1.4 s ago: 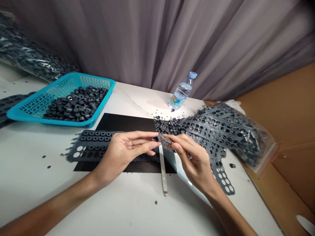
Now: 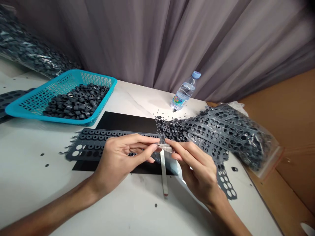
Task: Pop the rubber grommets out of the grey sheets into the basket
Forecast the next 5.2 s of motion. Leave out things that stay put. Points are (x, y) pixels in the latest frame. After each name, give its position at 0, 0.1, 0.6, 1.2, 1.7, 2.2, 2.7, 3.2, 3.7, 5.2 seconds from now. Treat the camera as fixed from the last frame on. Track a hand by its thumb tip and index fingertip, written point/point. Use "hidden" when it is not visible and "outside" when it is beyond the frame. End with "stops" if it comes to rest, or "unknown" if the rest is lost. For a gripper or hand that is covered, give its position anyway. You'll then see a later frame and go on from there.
pink-handled thread snips: (168, 148) (169, 148) (169, 149) (169, 150) (169, 151) (169, 151) (174, 149) (169, 151) (188, 137) (170, 152)
left hand: (156, 147)/(159, 140) (156, 147)/(159, 141) (156, 149)/(161, 146) (156, 149)/(161, 146) (156, 150)/(160, 148) (156, 151)/(160, 149) (157, 150)/(160, 148) (156, 151)/(161, 148) (154, 152)/(161, 146) (155, 152)/(159, 152)
right hand: (175, 154)/(168, 142) (175, 154)/(168, 141) (175, 155)/(168, 143) (175, 156)/(167, 142) (175, 156)/(169, 141) (175, 157)/(171, 141) (180, 154)/(175, 139) (176, 156)/(170, 140) (194, 145)/(191, 131) (176, 157)/(170, 144)

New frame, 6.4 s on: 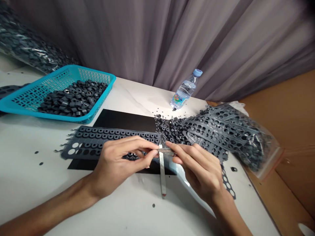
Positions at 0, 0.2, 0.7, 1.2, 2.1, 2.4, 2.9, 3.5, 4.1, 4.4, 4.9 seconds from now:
pink-handled thread snips: (169, 152) (169, 152) (178, 147) (182, 139) (150, 98) (146, 97) (148, 98) (147, 99) (157, 101) (171, 126) (173, 129)
dark rubber grommet: (157, 150) (157, 150) (157, 148) (158, 148) (153, 139) (150, 136) (152, 135) (153, 137) (152, 137) (153, 139) (153, 144)
left hand: (152, 152)/(158, 150) (152, 153)/(157, 151) (154, 151)/(157, 149) (153, 153)/(161, 146) (156, 143)/(159, 133) (152, 140)/(154, 133) (152, 137)/(154, 132) (154, 141)/(156, 134) (152, 138)/(155, 134) (153, 140)/(155, 136) (153, 144)/(157, 142)
right hand: (176, 157)/(170, 144) (175, 156)/(170, 144) (184, 152)/(177, 140) (188, 146)/(181, 134) (150, 99)/(149, 97) (148, 98)/(146, 97) (148, 98)/(147, 96) (147, 100)/(148, 98) (161, 101)/(157, 104) (175, 126)/(173, 133) (177, 136)/(174, 135)

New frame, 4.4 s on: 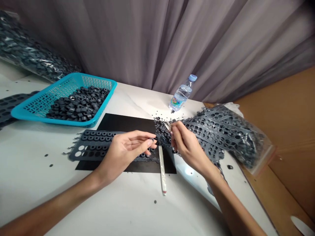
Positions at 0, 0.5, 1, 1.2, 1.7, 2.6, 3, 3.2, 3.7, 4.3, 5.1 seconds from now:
pink-handled thread snips: (169, 128) (171, 131) (171, 135) (172, 135) (169, 141) (169, 146) (165, 149) stops
dark rubber grommet: (153, 140) (153, 144) (154, 142) (153, 142) (152, 140) (154, 143) (154, 148) stops
left hand: (153, 140)/(155, 137) (153, 145)/(157, 143) (153, 144)/(156, 135) (153, 143)/(158, 139) (152, 144)/(155, 135) (152, 143)/(154, 141) (151, 148)/(154, 145) (151, 148)/(154, 146) (152, 150)/(155, 148) (150, 147)/(157, 145) (150, 149)/(157, 144)
right hand: (173, 128)/(171, 134) (174, 137)/(172, 136) (177, 140)/(168, 129) (176, 140)/(168, 130) (172, 148)/(169, 136) (173, 152)/(169, 138) (170, 155)/(167, 139) stops

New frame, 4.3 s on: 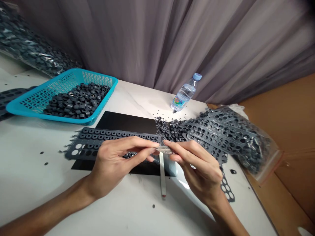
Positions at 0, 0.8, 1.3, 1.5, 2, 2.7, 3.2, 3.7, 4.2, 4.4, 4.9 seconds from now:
pink-handled thread snips: (166, 150) (166, 151) (166, 151) (166, 151) (172, 150) (166, 152) (179, 142) (180, 134) (178, 147) (178, 149) (178, 146)
dark rubber grommet: (156, 148) (155, 149) (155, 150) (155, 150) (158, 150) (155, 151) (156, 150) (156, 149) (159, 150) (161, 152) (160, 148)
left hand: (150, 149)/(157, 147) (150, 151)/(157, 146) (151, 152)/(158, 147) (151, 152)/(157, 147) (151, 153)/(157, 149) (152, 152)/(158, 147) (151, 151)/(157, 146) (153, 149)/(160, 144) (157, 158)/(160, 143) (159, 160)/(162, 145) (162, 153)/(161, 144)
right hand: (173, 156)/(166, 143) (173, 156)/(167, 142) (173, 156)/(166, 142) (172, 155)/(167, 142) (177, 155)/(173, 139) (174, 156)/(167, 141) (185, 149)/(184, 135) (184, 142)/(180, 129) (166, 154)/(169, 142) (166, 154)/(168, 144) (172, 146)/(169, 142)

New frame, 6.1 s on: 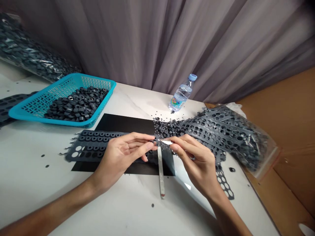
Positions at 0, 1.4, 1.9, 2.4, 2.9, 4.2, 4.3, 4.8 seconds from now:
pink-handled thread snips: (168, 143) (164, 149) (163, 149) (162, 149) (163, 149) (177, 137) (178, 143) (176, 142)
dark rubber grommet: (154, 142) (153, 149) (152, 149) (153, 149) (154, 149) (154, 147) (156, 149) (156, 150)
left hand: (153, 144)/(153, 139) (150, 150)/(154, 146) (149, 151)/(153, 147) (149, 151)/(153, 147) (151, 153)/(153, 149) (154, 151)/(156, 141) (155, 154)/(158, 143) (153, 156)/(157, 146)
right hand: (173, 147)/(164, 141) (171, 154)/(162, 143) (169, 154)/(161, 144) (167, 154)/(161, 143) (168, 154)/(162, 144) (177, 141)/(173, 136) (168, 146)/(168, 139) (168, 146)/(167, 139)

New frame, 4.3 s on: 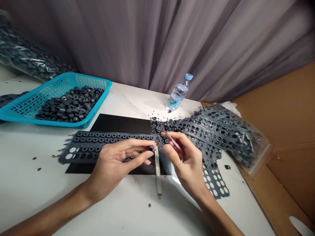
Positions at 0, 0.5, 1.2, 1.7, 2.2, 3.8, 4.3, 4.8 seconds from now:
pink-handled thread snips: (174, 142) (172, 141) (170, 143) (170, 144) (170, 147) (146, 104) stops
dark rubber grommet: (152, 149) (152, 150) (155, 154) (155, 154) (155, 152) (143, 140) (143, 140) (149, 145)
left hand: (151, 154)/(153, 143) (149, 155)/(153, 145) (149, 158)/(158, 149) (148, 154)/(158, 150) (151, 151)/(157, 147) (142, 139)/(145, 138) (142, 140)/(145, 139) (150, 149)/(145, 145)
right hand: (164, 145)/(164, 138) (164, 145)/(163, 139) (164, 144)/(161, 141) (162, 146)/(161, 142) (160, 148)/(161, 145) (146, 105)/(146, 103) (148, 105)/(149, 100) (152, 148)/(147, 145)

